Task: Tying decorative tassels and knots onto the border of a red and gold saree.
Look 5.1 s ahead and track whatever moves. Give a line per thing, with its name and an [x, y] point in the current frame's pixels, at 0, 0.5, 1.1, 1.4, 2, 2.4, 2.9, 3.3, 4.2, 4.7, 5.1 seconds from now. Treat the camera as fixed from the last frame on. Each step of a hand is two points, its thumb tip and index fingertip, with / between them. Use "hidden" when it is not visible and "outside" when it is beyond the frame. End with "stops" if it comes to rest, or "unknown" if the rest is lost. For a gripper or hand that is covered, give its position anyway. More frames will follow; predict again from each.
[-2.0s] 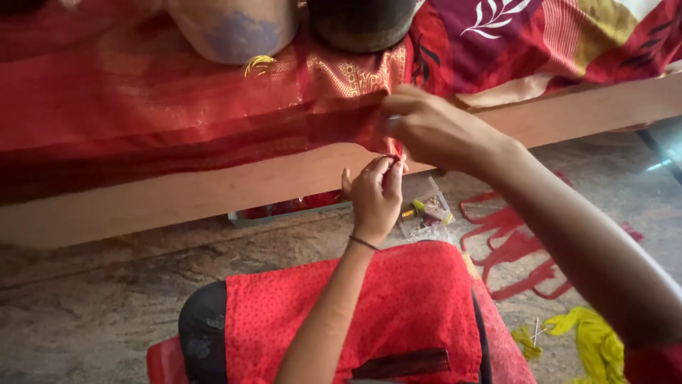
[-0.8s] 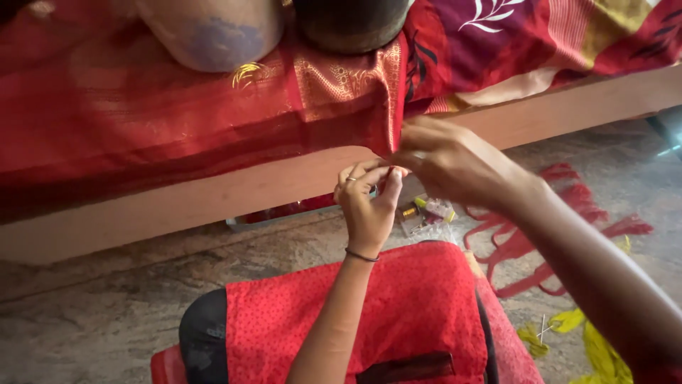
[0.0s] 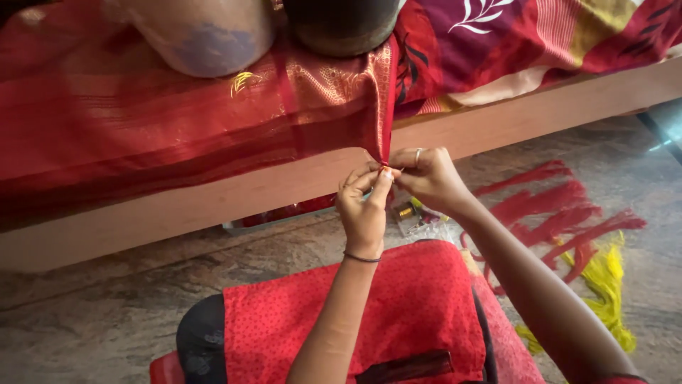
red and gold saree: [202, 119] [205, 122] [205, 123] [211, 120] [213, 124] [212, 117] [213, 121] [213, 115] [233, 120] [223, 112] [224, 114]
red thread bundle with needle: [389, 192] [388, 193] [387, 195] [391, 198] [401, 205] [402, 182] [402, 173] [398, 196] [411, 198] [405, 191] [403, 190]
short gold thread: [392, 170] [380, 161] [385, 168] [389, 166] [404, 164] [403, 163] [405, 162] [401, 161] [408, 160] [398, 159] [399, 158]
left hand: [387, 171]/[396, 174] [389, 170]/[391, 171] [381, 170]/[390, 173] [385, 170]/[385, 172] [400, 165]/[404, 172] [407, 171]/[401, 169] [419, 185]/[412, 174] [394, 158]/[390, 157] [403, 160]/[401, 159] [386, 155]/[394, 163] [392, 159]/[397, 168]
right hand: [391, 174]/[386, 164] [380, 155]/[388, 153] [394, 170]/[390, 154] [405, 173]/[401, 164] [421, 174]/[416, 165] [417, 160]/[411, 163] [413, 160]/[409, 162] [416, 165]/[415, 167] [409, 173]/[419, 151] [413, 164]/[416, 161] [413, 165]/[410, 157]

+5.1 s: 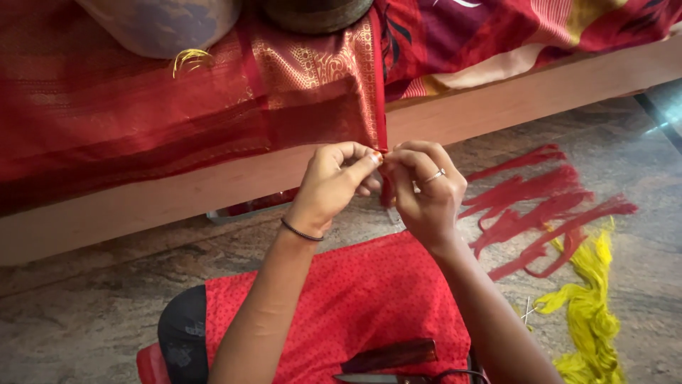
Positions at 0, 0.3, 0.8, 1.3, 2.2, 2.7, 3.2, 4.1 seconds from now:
short gold thread: [383, 153] [380, 151] [393, 154] [384, 149] [385, 151] [390, 152] [392, 152] [397, 134]
left hand: [375, 154]/[381, 163] [368, 148]/[366, 147] [388, 151]/[391, 157] [377, 152]/[376, 148] [377, 147]/[381, 149] [383, 150]/[386, 152] [385, 153]/[388, 154] [391, 129]/[385, 158]
right hand: [396, 160]/[393, 153] [401, 161]/[403, 158] [403, 164]/[400, 165] [393, 147]/[403, 140] [388, 163]/[391, 145] [395, 166]/[399, 147] [401, 163]/[403, 155] [407, 129]/[403, 133]

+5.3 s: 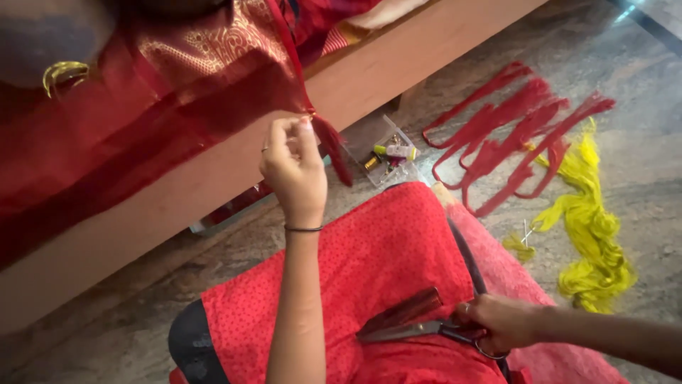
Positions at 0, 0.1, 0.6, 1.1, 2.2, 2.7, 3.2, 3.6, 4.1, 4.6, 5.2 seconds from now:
red and gold saree: [117, 123] [111, 123] [108, 132] [100, 130] [83, 141] [83, 141] [83, 141] [83, 141] [47, 148] [60, 150] [74, 155]
red thread bundle with needle: [334, 149] [334, 149] [334, 149] [334, 149] [334, 149] [334, 149] [334, 149] [334, 149] [294, 153] [310, 171] [305, 161]
black-handled scissors: [437, 327] [439, 330] [420, 210] [401, 198] [412, 192] [428, 248] [423, 267] [402, 315] [398, 331] [393, 349] [454, 173]
left hand: [304, 120]/[304, 128] [298, 127]/[303, 132] [294, 129]/[301, 131] [292, 134]/[297, 138] [305, 130]/[308, 134] [283, 182]/[284, 181] [279, 182]/[270, 186] [288, 143]/[273, 131] [307, 126]/[301, 115] [316, 131]/[319, 121] [316, 122]/[329, 115]
right hand: [479, 346]/[465, 326] [480, 363]/[478, 329] [463, 237]/[459, 244] [435, 228]/[446, 236] [436, 229]/[438, 228] [456, 277]/[472, 289] [447, 298]/[453, 301] [441, 344]/[433, 333] [430, 342]/[434, 340] [431, 347]/[419, 341] [497, 215]/[508, 194]

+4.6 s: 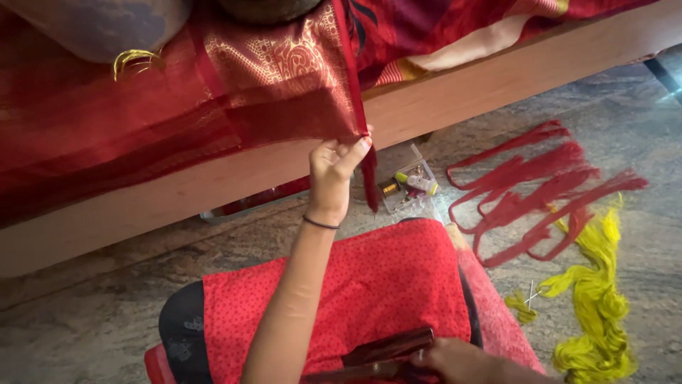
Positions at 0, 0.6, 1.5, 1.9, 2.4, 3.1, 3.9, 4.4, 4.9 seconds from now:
red and gold saree: [155, 112] [157, 119] [161, 112] [165, 112] [168, 110] [163, 107] [178, 117] stops
red thread bundle with needle: [370, 177] [365, 166] [356, 181] [353, 186] [356, 180] [365, 165] [372, 184] [339, 228] [383, 281]
black-handled scissors: [389, 369] [488, 208] [458, 153] [455, 152] [455, 151] [464, 153] outside hidden hidden
left hand: [363, 142]/[368, 133] [364, 133]/[377, 130] [352, 154]/[368, 157] [351, 155]/[367, 160] [352, 153]/[366, 160] [357, 144]/[368, 150] [361, 170]/[374, 169] [294, 183]/[303, 178] [286, 178]/[279, 172]
right hand: [425, 377]/[413, 368] [517, 260]/[532, 241] [491, 197]/[492, 162] [496, 193]/[498, 164] [495, 192]/[509, 169] [502, 201]/[515, 178] outside [375, 259]/[379, 273] [432, 283]/[427, 268]

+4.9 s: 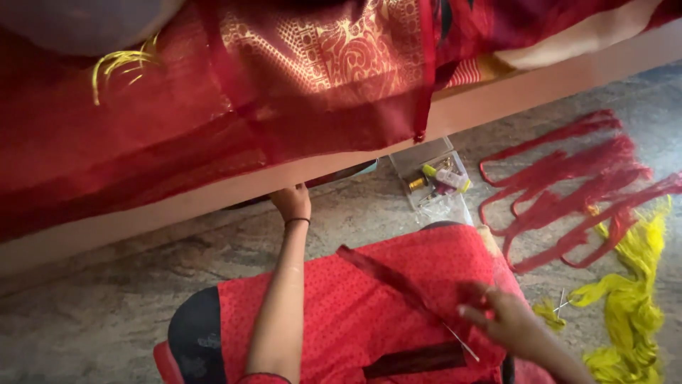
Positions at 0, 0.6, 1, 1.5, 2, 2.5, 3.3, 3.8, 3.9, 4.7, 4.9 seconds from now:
red and gold saree: [170, 123] [170, 123] [170, 143] [164, 135] [136, 129] [133, 135] [131, 131] [124, 126] [125, 128] [139, 133] [142, 131]
small gold ring bead: hidden hidden hidden [443, 157] [440, 168] [440, 172] [431, 179] [433, 171] [434, 171] hidden hidden
left hand: [298, 174]/[290, 166] [357, 183]/[348, 183] [391, 166]/[373, 200] [414, 165]/[417, 155] [410, 165]/[411, 156] [405, 187]/[422, 177] [415, 185]/[426, 174] [419, 180]/[426, 166] [422, 179]/[424, 163] [396, 155]/[434, 151] [434, 187]/[447, 167]
right hand: [459, 315]/[454, 293] [458, 211]/[460, 201] [446, 194]/[449, 185] [448, 159]/[447, 163] [446, 170]/[440, 169] [453, 166]/[442, 171] [444, 175]/[439, 167] [442, 170]/[442, 168] [444, 169]/[445, 167] [477, 181]/[461, 177] [456, 238]/[450, 235]

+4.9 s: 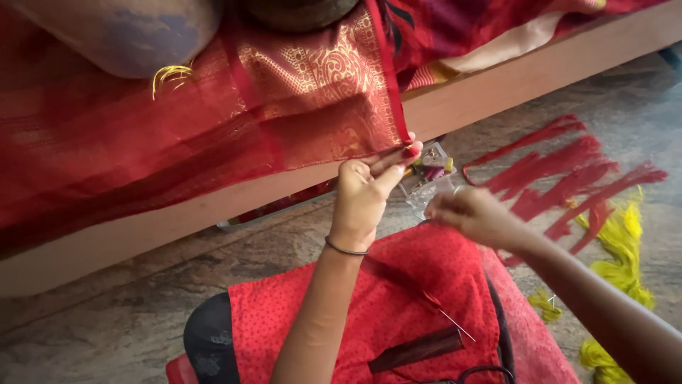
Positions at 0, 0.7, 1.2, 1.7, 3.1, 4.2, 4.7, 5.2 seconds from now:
red and gold saree: [186, 133] [185, 134] [173, 136] [171, 136] [171, 130] [178, 134] [173, 139] [168, 136]
red thread bundle with needle: [405, 283] [405, 273] [399, 195] [395, 191] [390, 189] [390, 186] [385, 202] [389, 182]
left hand: [407, 163]/[415, 148] [374, 153]/[367, 167] [374, 161]/[376, 171] [373, 158]/[371, 156] [369, 152]/[383, 152] [376, 152]/[384, 161] [367, 133]/[387, 147] [369, 138]/[388, 153]
right hand: [434, 212]/[429, 211] [425, 268]/[422, 266] [394, 175]/[389, 170] [392, 167]/[387, 163] [383, 165]/[381, 159] [383, 161]/[396, 127] [394, 154]/[385, 158] [395, 150]/[388, 153]

